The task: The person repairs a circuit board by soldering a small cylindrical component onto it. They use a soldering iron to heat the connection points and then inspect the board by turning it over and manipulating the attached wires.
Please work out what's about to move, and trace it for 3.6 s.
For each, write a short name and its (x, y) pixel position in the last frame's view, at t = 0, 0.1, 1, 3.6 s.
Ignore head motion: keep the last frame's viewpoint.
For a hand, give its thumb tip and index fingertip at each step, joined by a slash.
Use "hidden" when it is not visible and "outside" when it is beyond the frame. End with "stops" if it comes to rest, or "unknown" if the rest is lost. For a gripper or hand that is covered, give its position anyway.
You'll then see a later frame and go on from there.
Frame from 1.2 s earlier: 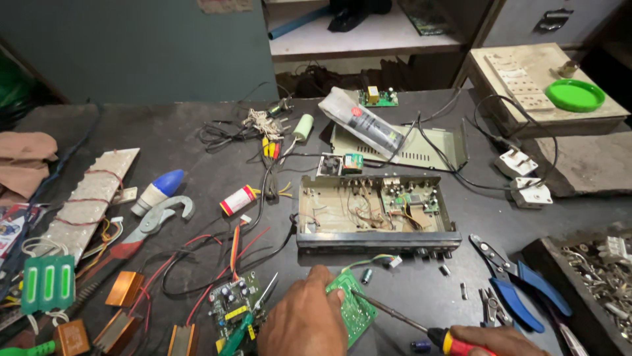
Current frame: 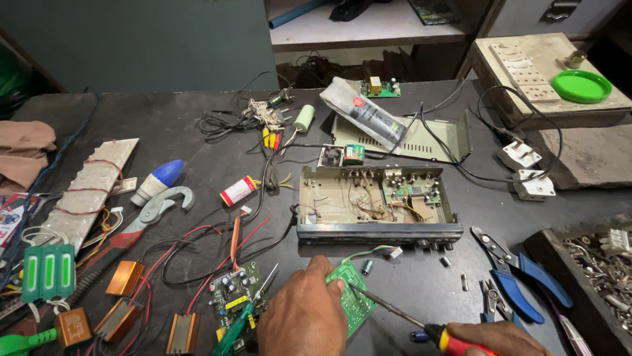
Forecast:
red and yellow soldering iron: (434, 332) (436, 331) (440, 330) (628, 279)
left hand: (339, 282)/(327, 271) (339, 284)/(327, 270) (341, 285)/(329, 276) (346, 291)/(339, 281)
right hand: (464, 344)/(461, 325) (469, 343)/(462, 324) (477, 333)/(468, 322) unknown

